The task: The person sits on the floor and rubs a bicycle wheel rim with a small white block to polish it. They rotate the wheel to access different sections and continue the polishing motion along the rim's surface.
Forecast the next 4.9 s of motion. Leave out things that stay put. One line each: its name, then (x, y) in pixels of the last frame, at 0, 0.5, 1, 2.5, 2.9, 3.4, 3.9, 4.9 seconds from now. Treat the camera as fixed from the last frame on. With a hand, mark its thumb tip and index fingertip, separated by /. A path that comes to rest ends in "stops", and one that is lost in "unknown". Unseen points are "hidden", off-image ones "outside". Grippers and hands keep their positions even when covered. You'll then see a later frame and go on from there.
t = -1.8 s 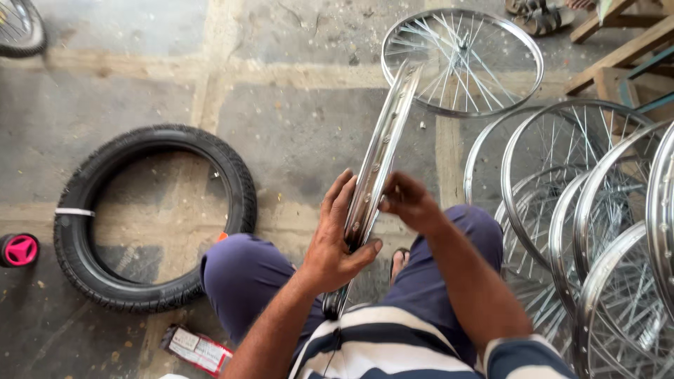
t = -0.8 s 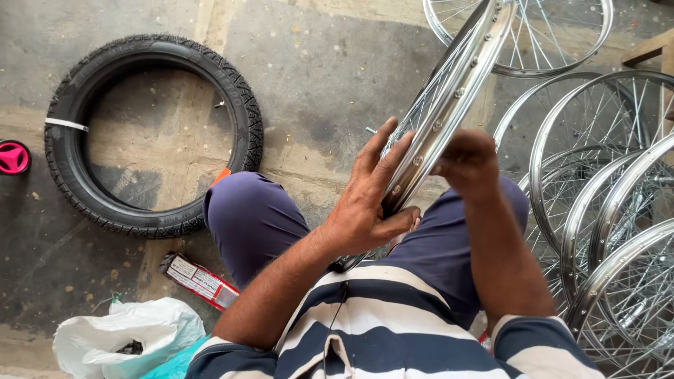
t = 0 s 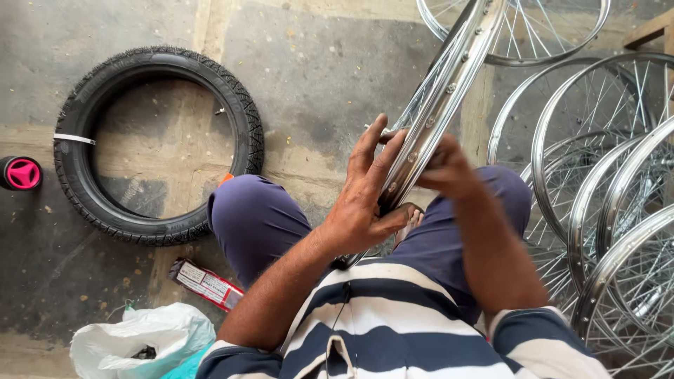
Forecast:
left hand: (408, 213)/(401, 135) (396, 218)/(383, 187) (392, 236)/(384, 215) (398, 156)/(416, 148) (393, 143)/(414, 140) (397, 149)/(418, 150) (401, 149)/(417, 142) (404, 196)/(390, 115)
right hand: (407, 175)/(402, 144) (420, 162)/(411, 151) (446, 137)/(436, 119) (413, 149)/(429, 137) (406, 152)/(413, 136) (413, 173)/(407, 140) (416, 175)/(415, 138) (423, 142)/(416, 122)

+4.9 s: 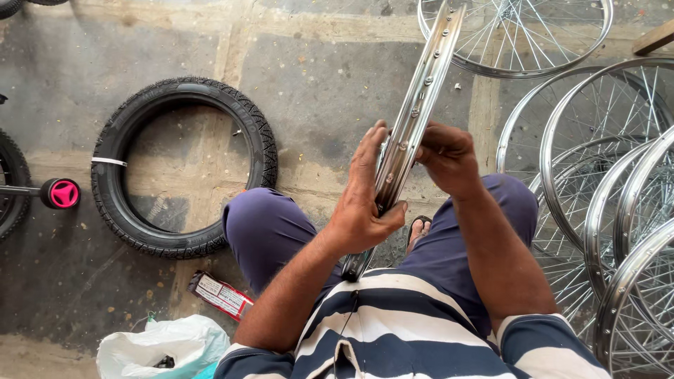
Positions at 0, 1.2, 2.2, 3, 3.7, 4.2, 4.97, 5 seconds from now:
left hand: (399, 204)/(378, 128) (400, 215)/(385, 138) (401, 223)/(382, 172) (383, 244)/(382, 216) (381, 245)/(378, 215) (387, 237)/(385, 192) (387, 156)/(397, 144) (381, 144)/(396, 134)
right hand: (417, 152)/(408, 134) (388, 164)/(385, 141) (424, 172)/(421, 158) (431, 159)/(413, 131) (406, 161)/(406, 132) (440, 128)/(432, 117) (415, 137)/(430, 115) (409, 136)/(429, 118)

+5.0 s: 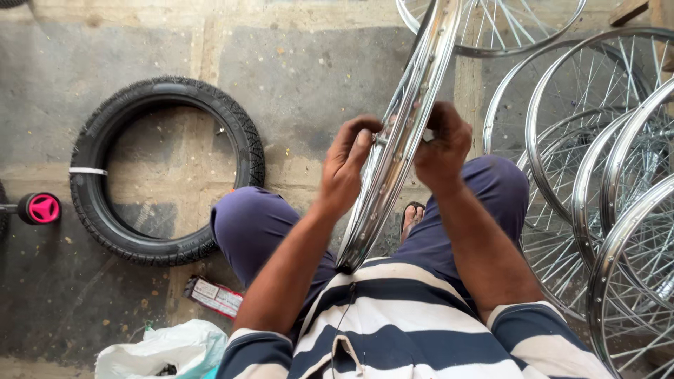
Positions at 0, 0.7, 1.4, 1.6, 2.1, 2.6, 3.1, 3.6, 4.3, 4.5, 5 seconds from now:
small white block: (428, 135) (432, 160) (423, 160) (425, 159) (430, 156) (428, 159) (446, 117) (462, 76) (427, 164) (425, 165) (427, 155)
left hand: (367, 138)/(382, 127) (393, 130)/(417, 127) (394, 134)/(413, 128) (390, 128)/(406, 123) (394, 133)/(417, 140) (392, 134)/(412, 127) (393, 248)/(387, 176) (401, 197)/(391, 121) (377, 162)/(387, 128) (389, 146)/(403, 130) (389, 148)/(409, 137)
right hand: (395, 128)/(414, 108) (409, 152)/(411, 117) (405, 159)/(406, 125) (402, 128)/(418, 119) (405, 155)/(407, 125) (406, 160)/(407, 123) (429, 123)/(418, 109) (464, 99)/(470, 81) (404, 166)/(413, 137) (400, 167)/(404, 134) (391, 153)/(404, 127)

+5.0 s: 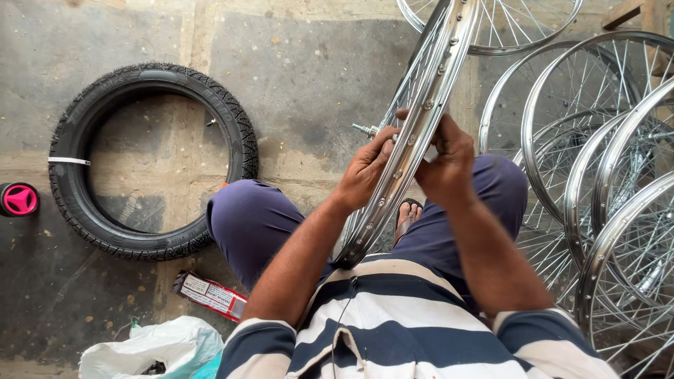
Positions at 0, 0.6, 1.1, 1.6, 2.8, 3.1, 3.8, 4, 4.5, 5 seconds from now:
small white block: (430, 153) (432, 161) (434, 159) (436, 159) (435, 122) (435, 114) (429, 147) (439, 157) (436, 148) (432, 145)
left hand: (389, 143)/(408, 133) (396, 137)/(412, 148) (392, 139)/(412, 138) (394, 142)/(412, 143) (395, 237)/(386, 163) (394, 203)/(384, 126) (373, 150)/(391, 126) (390, 126)/(414, 128) (385, 143)/(409, 136) (378, 160)/(386, 130)
right hand: (393, 150)/(407, 123) (415, 162)/(416, 128) (406, 163)/(407, 128) (407, 166)/(413, 128) (421, 132)/(415, 121) (436, 127)/(441, 112) (391, 134)/(417, 132) (409, 151)/(415, 124) (397, 137)/(414, 135) (401, 149)/(403, 129)

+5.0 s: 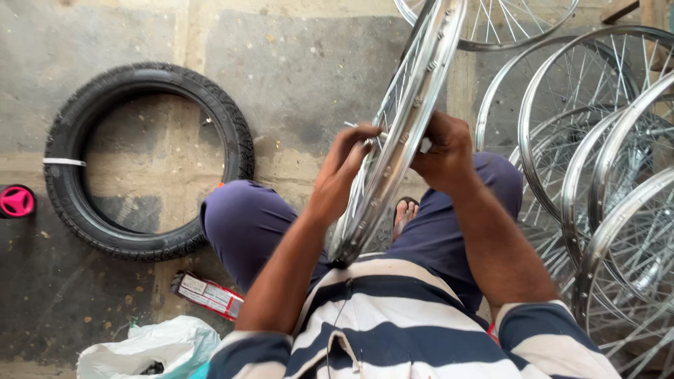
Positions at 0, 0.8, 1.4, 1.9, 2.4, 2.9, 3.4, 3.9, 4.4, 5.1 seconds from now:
left hand: (369, 161)/(378, 130) (395, 202)/(377, 111) (384, 122)/(402, 115) (377, 119)/(400, 114) (391, 117)/(411, 121) (382, 121)/(404, 118) (383, 122)/(405, 122) (384, 124)/(406, 126) (387, 129)/(405, 133) (380, 128)/(399, 124)
right hand: (394, 150)/(396, 129) (414, 134)/(413, 105) (399, 138)/(411, 124) (409, 128)/(408, 113) (399, 143)/(404, 110) (388, 136)/(396, 102) (396, 143)/(400, 110) (386, 144)/(385, 115) (398, 156)/(392, 122) (381, 140)/(384, 113)

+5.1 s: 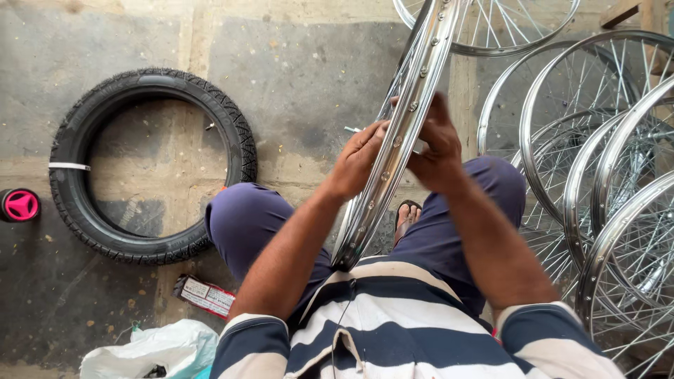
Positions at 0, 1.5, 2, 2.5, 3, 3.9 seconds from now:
left hand: (381, 128)/(399, 123) (394, 200)/(370, 110) (394, 202)/(371, 110) (390, 200)/(381, 113) (400, 194)/(372, 122) (379, 133)/(396, 131)
right hand: (382, 139)/(384, 112) (393, 125)/(405, 108) (402, 136)/(407, 125) (400, 149)/(404, 133) (403, 131)/(408, 121) (387, 156)/(397, 125)

